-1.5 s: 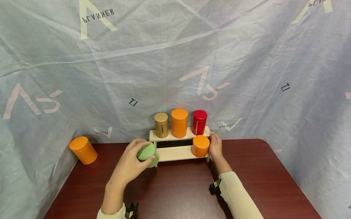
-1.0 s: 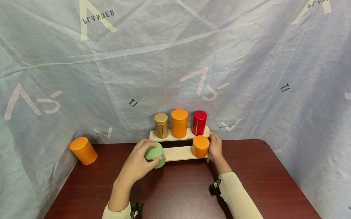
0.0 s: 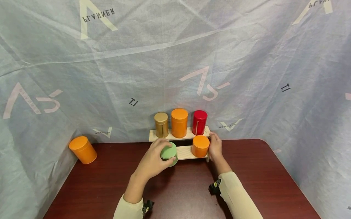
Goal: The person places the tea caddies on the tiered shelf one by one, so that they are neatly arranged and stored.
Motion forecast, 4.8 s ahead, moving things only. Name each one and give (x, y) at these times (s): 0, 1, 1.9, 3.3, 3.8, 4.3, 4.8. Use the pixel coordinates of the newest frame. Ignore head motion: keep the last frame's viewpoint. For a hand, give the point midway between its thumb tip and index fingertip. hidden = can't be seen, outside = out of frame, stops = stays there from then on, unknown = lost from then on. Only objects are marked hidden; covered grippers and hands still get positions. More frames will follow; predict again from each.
short green tea caddy: (169, 154) (179, 154) (181, 152) (182, 148) stops
left hand: (176, 153) (187, 152) (187, 152) (186, 147) (176, 145) (162, 142) (147, 139)

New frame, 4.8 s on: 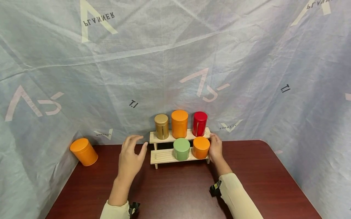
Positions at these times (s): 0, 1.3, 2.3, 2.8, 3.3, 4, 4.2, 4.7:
tall orange tea caddy: (84, 152) (84, 152) (84, 151) (87, 153) (90, 155) (105, 152) (109, 151) (123, 149)
left hand: (148, 141) (101, 140) (89, 147) (90, 149) (91, 150) (104, 146) (109, 145) (123, 145)

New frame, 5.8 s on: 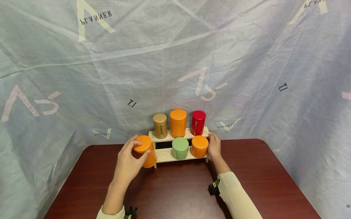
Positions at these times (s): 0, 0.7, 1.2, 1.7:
tall orange tea caddy: (145, 151) (158, 150) (160, 149) (162, 146)
left hand: (148, 148) (161, 149) (164, 147) (166, 145)

